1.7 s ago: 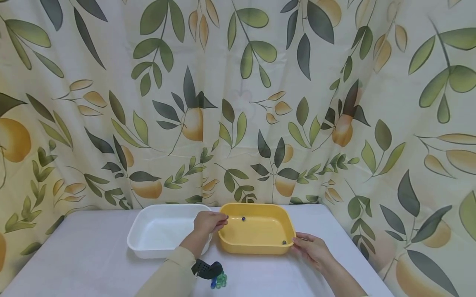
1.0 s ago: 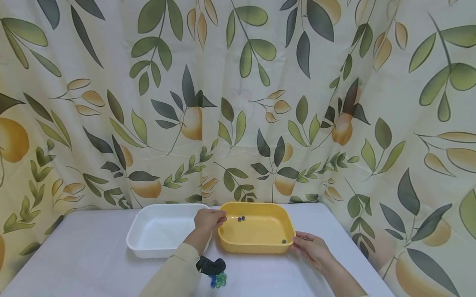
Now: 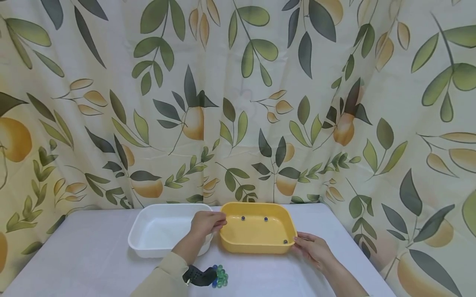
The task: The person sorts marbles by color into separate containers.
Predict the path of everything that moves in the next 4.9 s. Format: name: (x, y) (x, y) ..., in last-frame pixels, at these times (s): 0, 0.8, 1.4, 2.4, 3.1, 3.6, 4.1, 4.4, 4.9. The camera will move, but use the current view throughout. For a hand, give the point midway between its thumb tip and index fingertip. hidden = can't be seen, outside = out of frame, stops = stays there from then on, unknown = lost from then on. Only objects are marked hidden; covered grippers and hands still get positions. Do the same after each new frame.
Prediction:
left hand: (232, 215) (230, 223) (226, 238) (218, 267) (221, 270) (221, 271) (220, 270) (219, 269) (218, 265)

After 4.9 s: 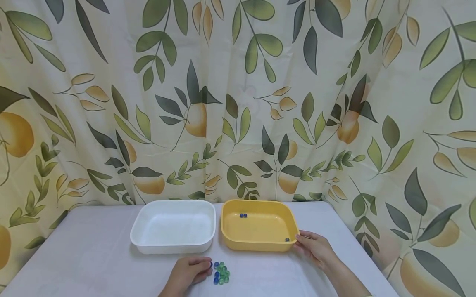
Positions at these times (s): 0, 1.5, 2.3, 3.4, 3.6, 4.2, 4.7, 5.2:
blue glass marble: (211, 264) (224, 227) (224, 218) (226, 211) (226, 211) (239, 215) stops
left hand: (219, 262) (232, 225) (232, 217) stops

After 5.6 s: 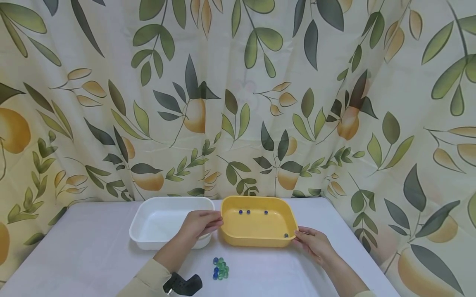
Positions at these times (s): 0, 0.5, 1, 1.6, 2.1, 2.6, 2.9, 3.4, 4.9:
left hand: (228, 214) (223, 228) (217, 246) (217, 254) (223, 255) (226, 258) (226, 259) (226, 259) (221, 253)

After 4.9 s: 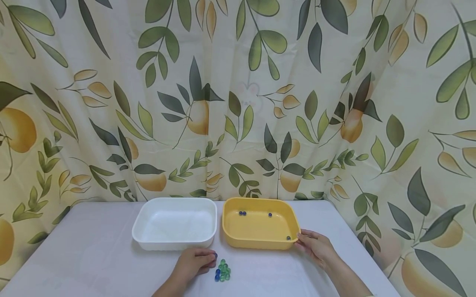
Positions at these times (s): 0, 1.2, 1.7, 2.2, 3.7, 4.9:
blue glass marble: (216, 256) (226, 248) (233, 236) (234, 223) (242, 217) (287, 235)
left hand: (223, 255) (235, 248) (241, 236) (242, 223) (250, 217) (246, 213)

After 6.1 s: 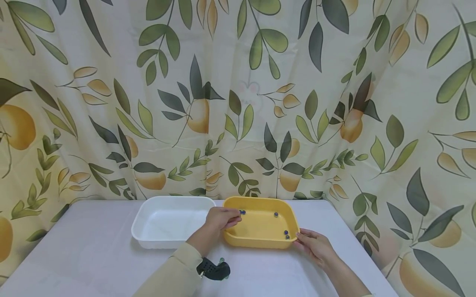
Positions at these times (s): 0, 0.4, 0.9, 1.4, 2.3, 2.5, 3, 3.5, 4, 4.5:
left hand: (247, 212) (247, 215) (236, 227) (224, 249) (221, 269) (223, 270) (226, 274) (226, 274) (224, 271) (223, 268)

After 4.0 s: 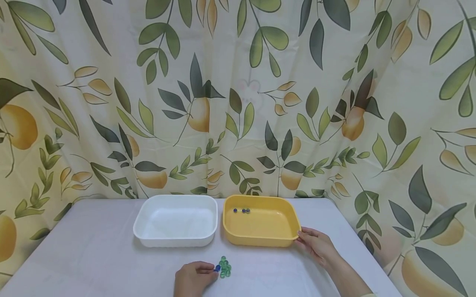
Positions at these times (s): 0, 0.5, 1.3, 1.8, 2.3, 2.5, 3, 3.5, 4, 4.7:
blue glass marble: (216, 270) (214, 267) (215, 260) (220, 252) (224, 241) (225, 234) (228, 219) (229, 210) (230, 205) (228, 205)
left hand: (225, 269) (224, 267) (222, 258) (229, 250) (233, 238) (234, 231) (236, 217) (236, 208) stops

